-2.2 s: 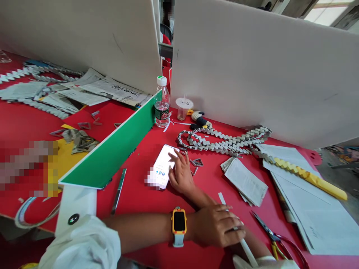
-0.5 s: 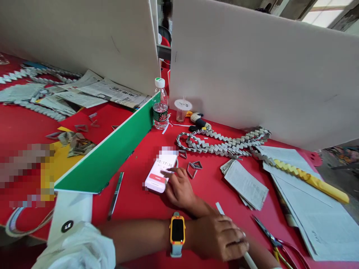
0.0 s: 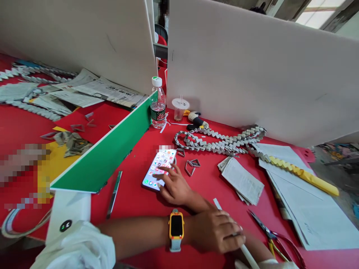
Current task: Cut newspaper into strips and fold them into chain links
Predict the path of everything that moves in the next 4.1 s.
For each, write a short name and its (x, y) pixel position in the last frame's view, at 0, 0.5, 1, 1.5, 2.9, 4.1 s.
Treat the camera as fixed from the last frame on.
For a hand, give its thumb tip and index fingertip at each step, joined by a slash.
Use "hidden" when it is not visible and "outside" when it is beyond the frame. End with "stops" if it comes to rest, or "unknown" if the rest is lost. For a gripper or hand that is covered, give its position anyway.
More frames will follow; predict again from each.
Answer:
folded paper strip: (234, 233) (234, 234) (234, 233) (233, 232) (177, 153) (142, 162)
left hand: (233, 244)/(242, 238) (234, 250)/(243, 243) (233, 242)/(242, 239) (232, 242)/(241, 239) (173, 168)/(180, 162) (152, 167)/(151, 159)
right hand: (161, 185)/(155, 178) (153, 197)/(168, 159) (161, 192)/(165, 164) (172, 191)/(162, 185) (173, 178)/(168, 168) (172, 187)/(163, 180)

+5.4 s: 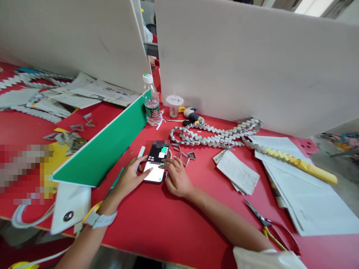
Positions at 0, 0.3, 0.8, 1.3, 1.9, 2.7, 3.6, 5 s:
left hand: (150, 168)/(148, 156) (147, 165)/(147, 156) (147, 161)/(147, 156) (147, 162)/(147, 156) (147, 162)/(147, 157) (147, 162)/(147, 157) (148, 167)/(147, 156) (148, 161)/(147, 156)
right hand: (168, 177)/(160, 169) (167, 178)/(159, 171) (169, 179)/(161, 174) (168, 179)/(161, 177) (168, 175)/(161, 170) (166, 181)/(161, 180) (167, 178)/(158, 171) (169, 173)/(162, 167)

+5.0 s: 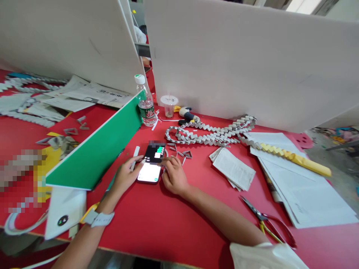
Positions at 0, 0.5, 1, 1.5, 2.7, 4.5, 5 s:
right hand: (165, 172)/(157, 166) (166, 173)/(158, 167) (162, 177)/(155, 171) (163, 177)/(156, 171) (162, 179)/(156, 176) (164, 172)/(157, 165) (163, 178)/(157, 174)

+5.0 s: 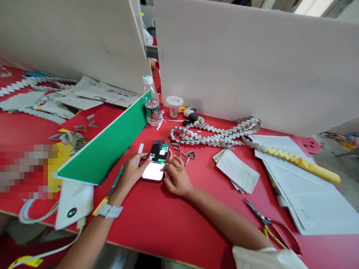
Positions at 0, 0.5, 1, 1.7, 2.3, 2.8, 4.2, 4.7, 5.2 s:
black smartphone: (156, 161) (156, 161) (156, 161) (156, 161) (156, 161) (156, 161) (157, 161) (82, 192) (66, 200)
folded paper strip: (139, 156) (139, 156) (138, 159) (139, 157) (138, 157) (131, 154) (199, 204) (200, 202) (199, 201)
left hand: (149, 159)/(147, 154) (148, 159)/(147, 155) (149, 166)/(146, 155) (151, 161)/(147, 156) (145, 157)/(147, 155) (137, 160)/(143, 151) (162, 176)/(149, 158) (121, 214)/(69, 220) unknown
right hand: (167, 176)/(161, 172) (166, 178)/(161, 176) (163, 182)/(157, 177) (167, 171)/(162, 166) (169, 169)/(163, 161) (166, 169)/(166, 154) (205, 188)/(203, 187) (206, 190)/(204, 187) (206, 191)/(204, 185)

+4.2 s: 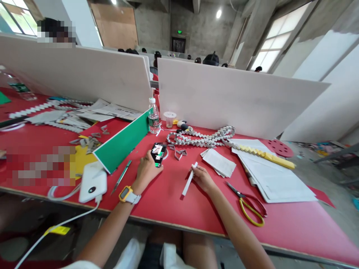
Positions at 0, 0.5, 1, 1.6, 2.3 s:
black smartphone: (158, 155) (114, 160) (100, 168) (83, 179) (83, 179)
folded paper strip: (190, 179) (191, 179) (190, 179) (182, 167) (187, 164)
left hand: (162, 165)/(152, 151) (137, 176)/(106, 174) unknown
right hand: (193, 166)/(192, 169) (194, 168)/(193, 169) (194, 169)/(193, 168) (185, 160)/(185, 163) (189, 163)/(190, 161)

